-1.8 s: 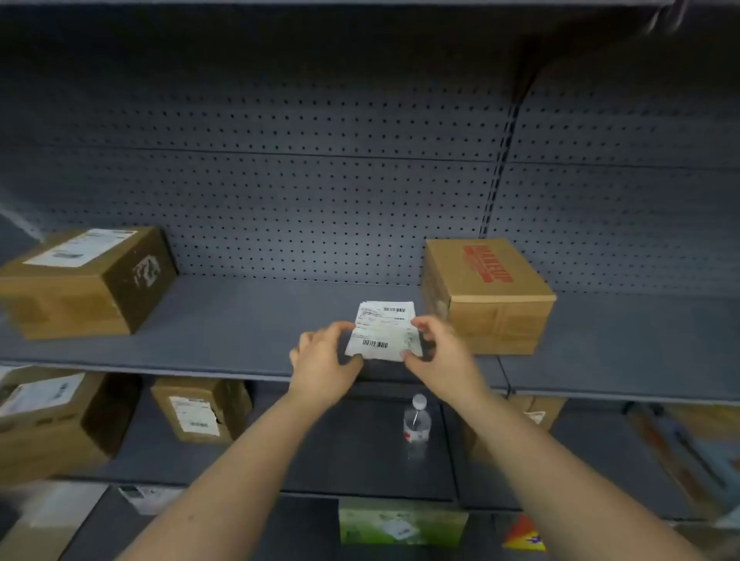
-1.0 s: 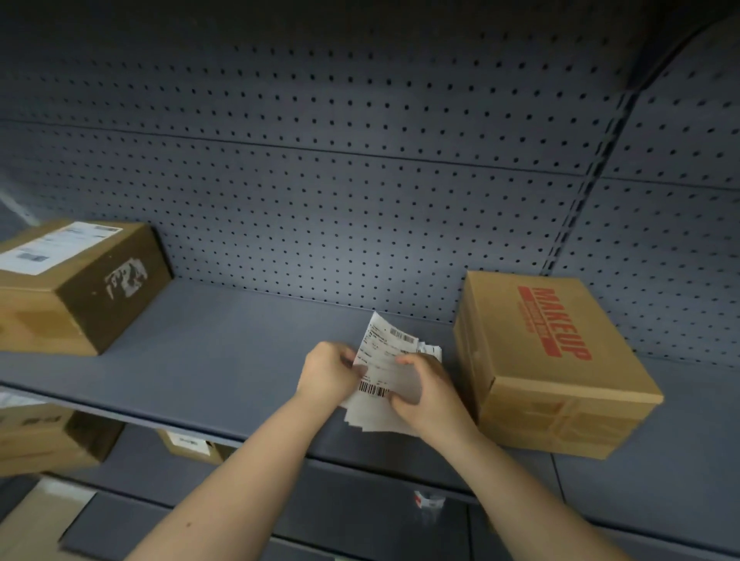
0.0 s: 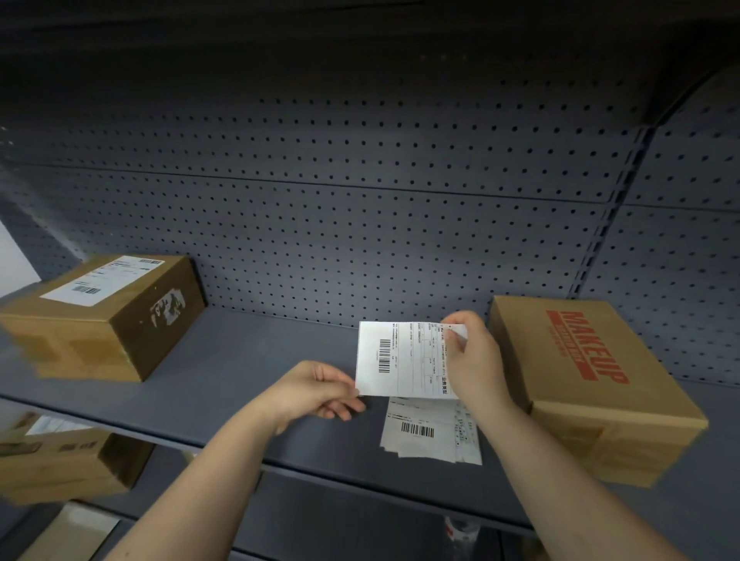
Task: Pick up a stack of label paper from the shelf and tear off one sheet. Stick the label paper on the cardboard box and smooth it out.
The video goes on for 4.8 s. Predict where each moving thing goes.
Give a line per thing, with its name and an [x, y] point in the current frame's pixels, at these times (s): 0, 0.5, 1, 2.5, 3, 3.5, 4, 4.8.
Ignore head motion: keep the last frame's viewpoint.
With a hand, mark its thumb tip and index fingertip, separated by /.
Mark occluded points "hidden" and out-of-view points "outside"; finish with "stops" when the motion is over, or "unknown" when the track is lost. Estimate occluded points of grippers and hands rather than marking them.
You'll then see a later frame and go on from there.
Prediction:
white printed shipping label: [406, 360] [403, 361] [415, 353] [503, 252] [586, 230] [621, 303] [590, 327] [578, 344]
left hand: [355, 393]/[359, 396] [356, 375]/[365, 379] [408, 348]/[417, 357] [365, 394]/[359, 399] [475, 259]/[528, 319] [568, 301]/[576, 302] [549, 308]/[557, 312] [540, 329]/[525, 299]
right hand: [450, 327]/[443, 327] [435, 331]/[432, 307] [412, 353]/[412, 346] [571, 204]/[557, 202] [660, 235]/[641, 231] [710, 336]/[696, 327] [628, 312]/[622, 326] [608, 335]/[616, 346]

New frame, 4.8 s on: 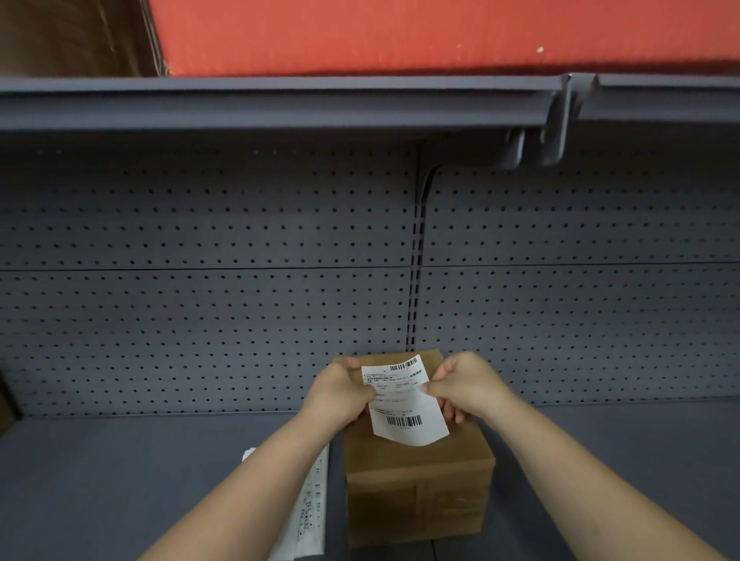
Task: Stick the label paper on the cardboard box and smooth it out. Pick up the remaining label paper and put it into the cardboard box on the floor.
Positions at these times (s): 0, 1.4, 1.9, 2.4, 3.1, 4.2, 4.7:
white printed shipping label: [401, 400] [400, 423] stops
left hand: [369, 391]/[360, 361] [357, 442]/[368, 431] [374, 414]/[383, 398] [383, 396]/[384, 376] [380, 456]/[395, 438] [271, 419]/[280, 385] [269, 491]/[262, 479]
right hand: [424, 387]/[432, 396] [430, 447]/[427, 423] [424, 413]/[414, 401] [416, 393]/[409, 379] [428, 452]/[416, 436] [385, 403]/[370, 379] [271, 453]/[255, 433]

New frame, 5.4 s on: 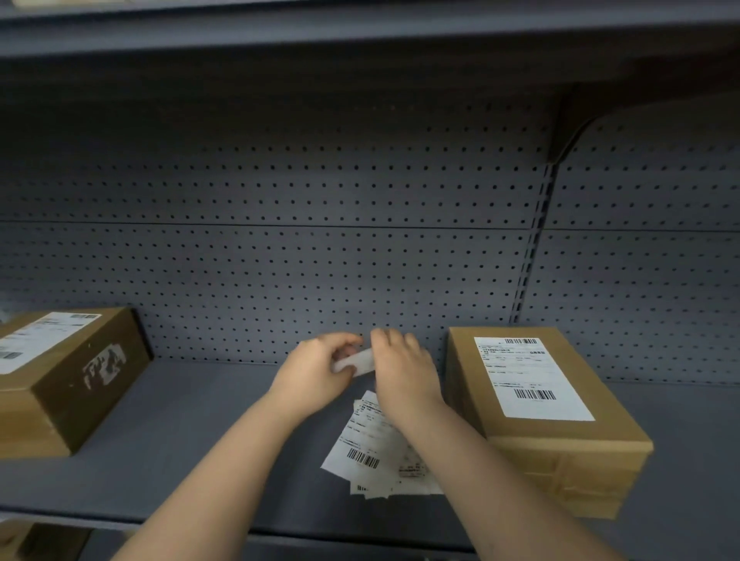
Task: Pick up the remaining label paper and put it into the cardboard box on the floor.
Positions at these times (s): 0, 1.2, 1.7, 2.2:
translucent label backing paper: [357, 362] outside outside outside
left hand: [347, 370]/[364, 343] outside outside outside
right hand: [389, 371]/[375, 335] outside unknown

